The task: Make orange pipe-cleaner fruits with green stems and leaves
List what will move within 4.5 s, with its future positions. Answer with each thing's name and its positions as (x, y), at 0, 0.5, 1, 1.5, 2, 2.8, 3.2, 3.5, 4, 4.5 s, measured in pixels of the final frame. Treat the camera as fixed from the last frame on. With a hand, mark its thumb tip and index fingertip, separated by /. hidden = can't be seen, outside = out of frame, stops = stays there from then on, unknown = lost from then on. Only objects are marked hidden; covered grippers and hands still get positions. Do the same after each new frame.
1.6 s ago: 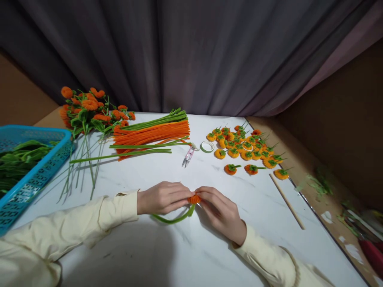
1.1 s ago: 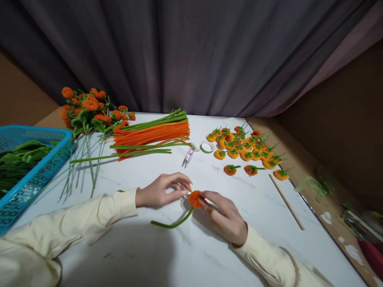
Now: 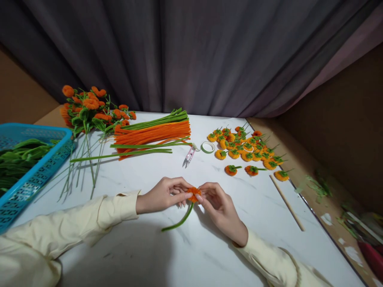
right hand: (199, 197)/(199, 192) (199, 198)/(199, 193) (199, 197)/(199, 193) (196, 202)/(198, 192) (196, 201)/(198, 193) (197, 201)/(198, 191) (196, 201)/(199, 191) (196, 201)/(199, 191) (207, 205)/(192, 201) (202, 203)/(194, 196)

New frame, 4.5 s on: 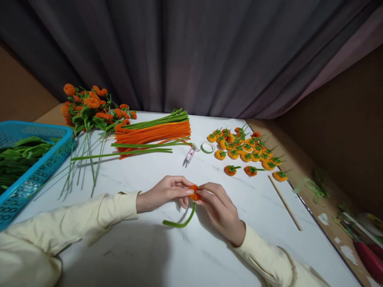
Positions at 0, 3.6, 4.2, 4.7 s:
orange pipe-cleaner fruit with green stem: (194, 194) (188, 199) (185, 203) (185, 206)
green tape roll: (208, 147) (208, 147) (199, 153) (199, 156)
left hand: (194, 192)/(195, 191) (189, 197)/(195, 198) (188, 199)/(195, 202) (188, 201)/(195, 205)
right hand: (202, 202)/(194, 195) (246, 199)/(244, 193) (200, 160)/(197, 159) (198, 159)/(196, 161)

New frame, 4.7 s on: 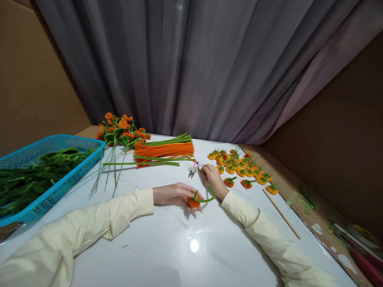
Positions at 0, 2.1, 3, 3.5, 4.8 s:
orange pipe-cleaner fruit with green stem: (194, 202) (196, 200) (188, 196) stops
wooden stick: (281, 214) (281, 214) (217, 211) (212, 207) (212, 208)
left hand: (198, 196)/(203, 202) (197, 199)/(200, 200) (189, 197)/(193, 192) (187, 196)/(193, 185) (188, 192)/(195, 189)
right hand: (201, 171)/(200, 173) (270, 191)/(280, 197) (199, 204)/(191, 209) (195, 198)/(190, 206) (203, 203)/(196, 208)

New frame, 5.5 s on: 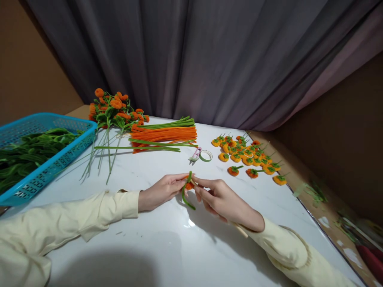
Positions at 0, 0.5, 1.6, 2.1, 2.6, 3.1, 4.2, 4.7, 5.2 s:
orange pipe-cleaner fruit with green stem: (189, 184) (187, 180) (191, 181) (191, 181) (190, 182) (191, 191) (188, 191) (189, 194) (188, 178)
wooden stick: (218, 208) (221, 193) (217, 198) hidden hidden hidden hidden hidden (220, 208)
left hand: (190, 181)/(199, 177) (186, 177)/(193, 177) (188, 174)/(184, 178) (188, 183)/(190, 185) (187, 183)/(189, 187) (188, 186)/(187, 190) (188, 188)/(192, 188) (189, 192)/(192, 194) (189, 179)/(192, 176)
right hand: (196, 188)/(190, 196) (205, 175)/(198, 168) (193, 182)/(197, 176) (191, 181)/(196, 176) (191, 184)/(195, 183) (197, 184)/(192, 189) (202, 190)/(191, 185) (200, 188)/(191, 189) (194, 183)/(194, 193)

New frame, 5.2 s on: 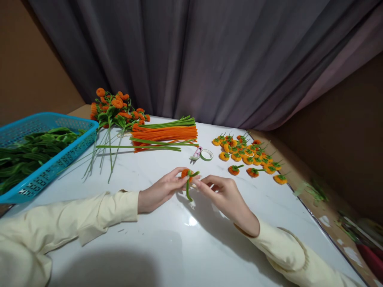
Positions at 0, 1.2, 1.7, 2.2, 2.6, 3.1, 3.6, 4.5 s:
orange pipe-cleaner fruit with green stem: (189, 176) (192, 197) (188, 200) (188, 193) (187, 187) (190, 187) (193, 190) (193, 192)
wooden stick: (220, 206) (212, 201) hidden hidden hidden (216, 206) (219, 205) (222, 203)
left hand: (190, 177)/(193, 175) (192, 197)/(197, 200) (192, 200)/(191, 203) (194, 193)/(193, 187) (188, 189)/(191, 184) (188, 193)/(195, 191) (197, 187)/(203, 193) (195, 185)/(204, 191)
right hand: (195, 181)/(195, 191) (204, 189)/(192, 190) (202, 201)/(195, 196) (199, 199)/(197, 197) (203, 194)/(193, 198) (195, 191)/(197, 197) (209, 195)/(203, 200) (201, 184)/(199, 189)

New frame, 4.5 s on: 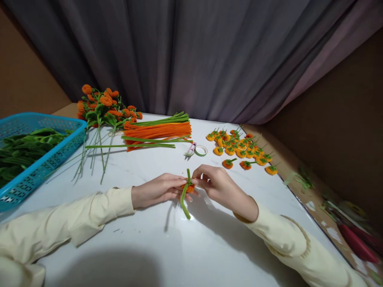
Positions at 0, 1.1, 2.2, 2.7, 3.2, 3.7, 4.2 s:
orange pipe-cleaner fruit with green stem: (189, 187) (188, 187) (189, 190) (188, 189) (190, 189) (191, 192) (190, 199)
wooden stick: (217, 196) hidden hidden hidden (217, 198) (214, 198) (207, 191)
left hand: (189, 180)/(199, 186) (191, 187)/(194, 195) (191, 186)/(196, 184) (190, 184)/(191, 184) (189, 186)/(192, 181) (192, 192)/(195, 187) (192, 197)/(194, 198)
right hand: (196, 179)/(194, 184) (203, 198)/(194, 190) (194, 186)/(194, 191) (199, 185)/(196, 188) (195, 185)/(201, 198) (197, 188)/(204, 196) (193, 194)/(195, 203)

